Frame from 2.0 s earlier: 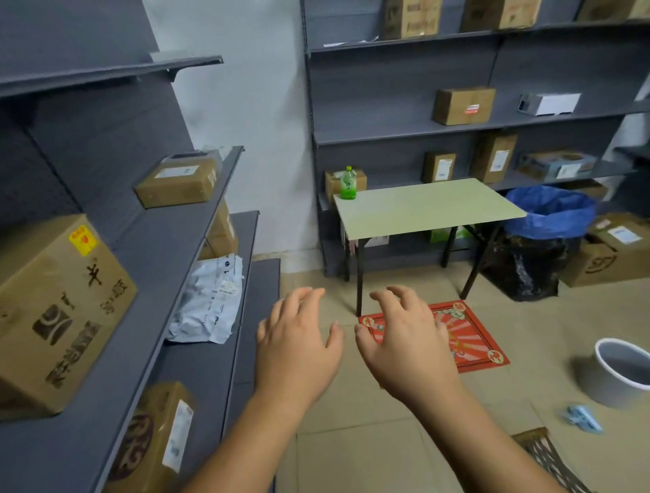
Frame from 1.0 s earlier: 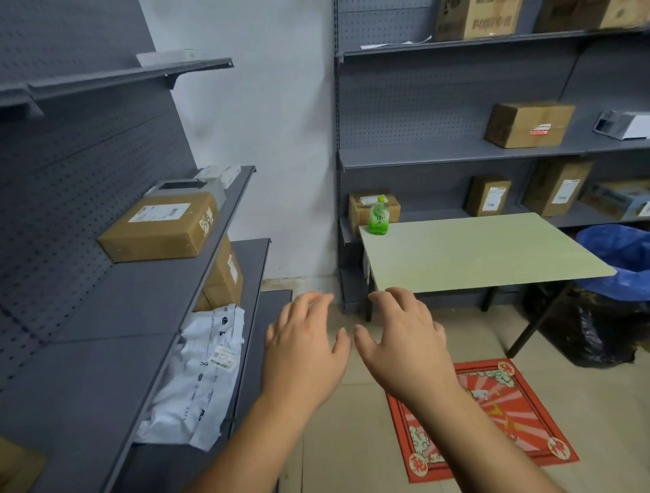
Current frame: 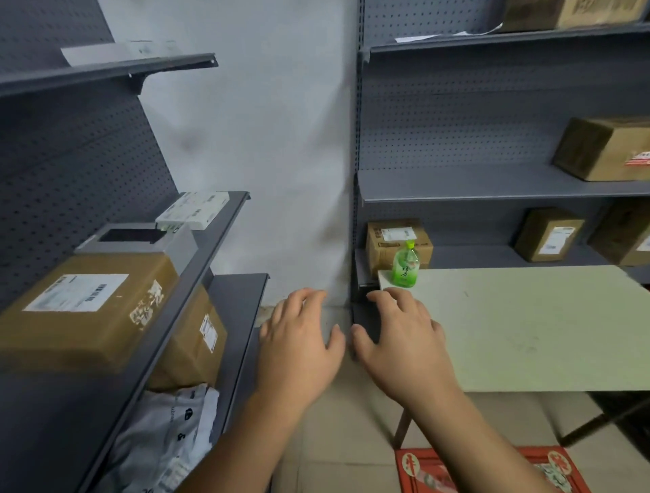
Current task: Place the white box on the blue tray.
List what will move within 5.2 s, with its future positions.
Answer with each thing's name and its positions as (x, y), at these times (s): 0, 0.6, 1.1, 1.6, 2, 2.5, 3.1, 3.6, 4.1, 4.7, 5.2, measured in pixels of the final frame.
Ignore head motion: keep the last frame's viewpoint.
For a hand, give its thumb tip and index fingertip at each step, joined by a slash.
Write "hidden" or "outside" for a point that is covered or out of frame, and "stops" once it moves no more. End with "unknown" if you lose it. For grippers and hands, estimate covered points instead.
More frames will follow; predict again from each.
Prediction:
small white labeled box: (187, 215) (187, 215) (187, 215) (187, 215) (187, 215) (187, 215) (187, 215) (187, 215) (178, 218) (177, 220) (168, 208)
small white labeled box: (201, 201) (201, 201) (201, 201) (201, 201) (201, 201) (201, 201) (201, 201) (201, 201) (195, 197) (197, 197) (191, 185)
left hand: (334, 328)/(324, 296) (303, 240)/(300, 222) (312, 201)/(305, 189) (304, 184)/(299, 174) (291, 172)/(286, 164) (255, 170)/(245, 164) (208, 190)/(193, 186) (199, 197)/(181, 197) (211, 203)/(200, 206) (207, 203)/(189, 205) (197, 191)/(177, 191)
right hand: (356, 324)/(371, 292) (328, 234)/(341, 218) (330, 192)/(337, 180) (319, 176)/(325, 167) (301, 165)/(307, 157) (262, 161)/(263, 152) (215, 182)/(210, 175) (201, 190)/(195, 185) (202, 196)/(191, 196) (203, 203)/(194, 196) (197, 188)/(186, 182)

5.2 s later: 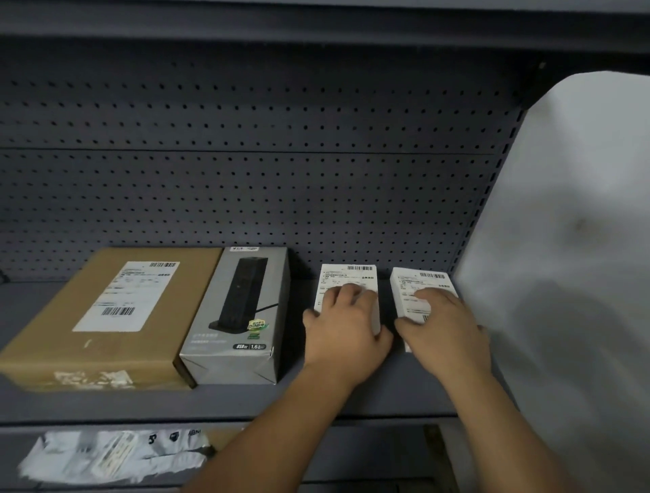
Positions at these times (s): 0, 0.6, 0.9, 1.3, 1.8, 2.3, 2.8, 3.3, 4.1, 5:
small white labeled box: (347, 295) (277, 272) (159, 283) outside outside outside hidden hidden hidden hidden
small white labeled box: (425, 300) (369, 268) (254, 267) (54, 301) outside outside outside outside hidden hidden
left hand: (386, 325)/(371, 292) (316, 305)/(299, 273) (167, 316)/(152, 282) outside outside outside unknown
right hand: (400, 319)/(414, 290) (338, 296)/(351, 257) (200, 306)/(216, 259) outside outside outside unknown

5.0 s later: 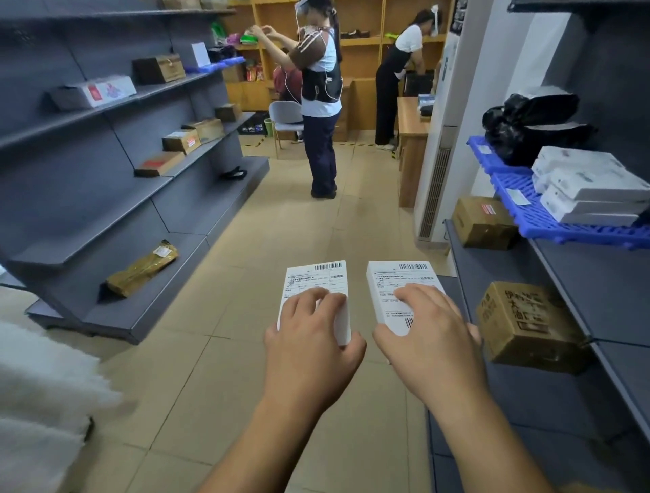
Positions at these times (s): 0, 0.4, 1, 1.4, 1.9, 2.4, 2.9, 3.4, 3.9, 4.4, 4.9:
small white labeled box: (315, 297) (317, 246) (326, 199) (344, 172) (377, 151) (439, 151) (510, 156) (583, 172) (607, 180) (606, 181) (602, 187)
small white labeled box: (407, 296) (379, 231) (375, 180) (391, 151) (413, 133) (474, 132) (551, 137) (611, 160) (630, 174) (612, 167) (604, 172)
left hand: (355, 332)/(346, 302) (337, 249)/(333, 231) (344, 187)/(340, 175) (366, 156)/(362, 146) (386, 131)/(386, 124) (435, 127)/(441, 121) (498, 132)/(508, 117) (550, 131)/(574, 124) (574, 133)/(601, 133) (579, 133)/(597, 131) (563, 125)/(586, 125)
right hand: (384, 322)/(395, 288) (355, 240)/(367, 218) (355, 181)/(366, 168) (374, 152)/(383, 140) (391, 129)/(404, 122) (444, 123)/(463, 115) (515, 123)/(538, 115) (562, 132)/(592, 129) (582, 138)/(616, 139) (588, 126)/(611, 131) (578, 123)/(600, 128)

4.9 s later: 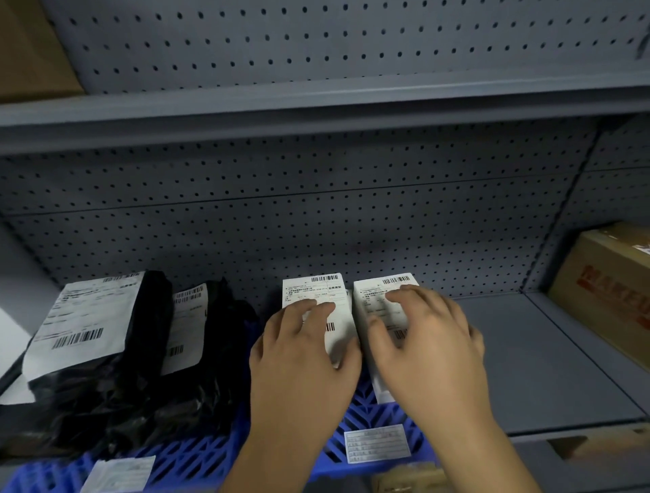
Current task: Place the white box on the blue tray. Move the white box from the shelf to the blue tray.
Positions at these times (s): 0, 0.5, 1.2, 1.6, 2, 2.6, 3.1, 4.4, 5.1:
left hand: (355, 338)/(336, 302) (387, 363)/(373, 329) (625, 431)/(585, 376) outside outside outside unknown
right hand: (374, 319)/(383, 296) (411, 365)/(424, 341) outside outside outside outside unknown

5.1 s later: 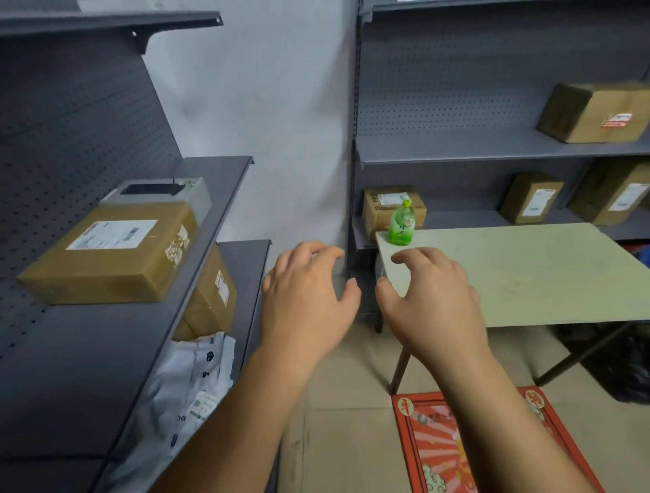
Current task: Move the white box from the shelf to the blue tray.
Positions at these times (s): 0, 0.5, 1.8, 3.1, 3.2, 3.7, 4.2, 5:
small white labeled box: (125, 8) (125, 8) (125, 8) (125, 8) (125, 8) (125, 8) (117, 20) (103, 39)
left hand: (349, 279)/(340, 251) (334, 201)/(328, 184) (310, 103)/(307, 93) (243, 57)/(233, 47) (239, 59)/(228, 48) (245, 45)/(235, 36) outside outside/(147, 1)
right hand: (382, 279)/(394, 256) (360, 202)/(370, 191) (324, 97)/(330, 93) (240, 41)/(237, 35) (232, 35)/(228, 29) (223, 2)/outside outside outside

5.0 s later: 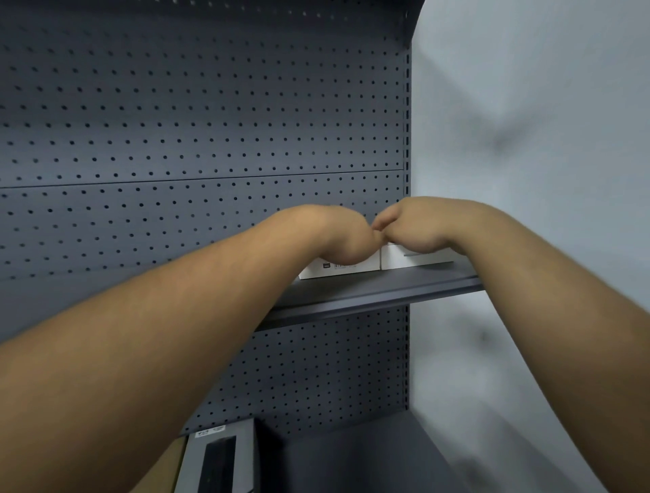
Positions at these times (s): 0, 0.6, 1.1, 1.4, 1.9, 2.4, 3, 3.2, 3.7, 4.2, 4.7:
small white labeled box: (340, 262) (308, 266) (301, 260) (278, 242) (74, 240) outside hidden hidden hidden hidden hidden
small white labeled box: (416, 255) (398, 253) (380, 243) (346, 244) (110, 256) outside hidden hidden hidden hidden hidden
left hand: (387, 229)/(361, 244) (350, 247)/(343, 241) (332, 226)/(323, 224) (289, 234)/(278, 233) (66, 244)/(72, 234) outside unknown
right hand: (387, 231)/(365, 238) (370, 253)/(371, 242) (370, 240)/(368, 233) (338, 239)/(333, 229) (106, 251)/(125, 241) outside unknown

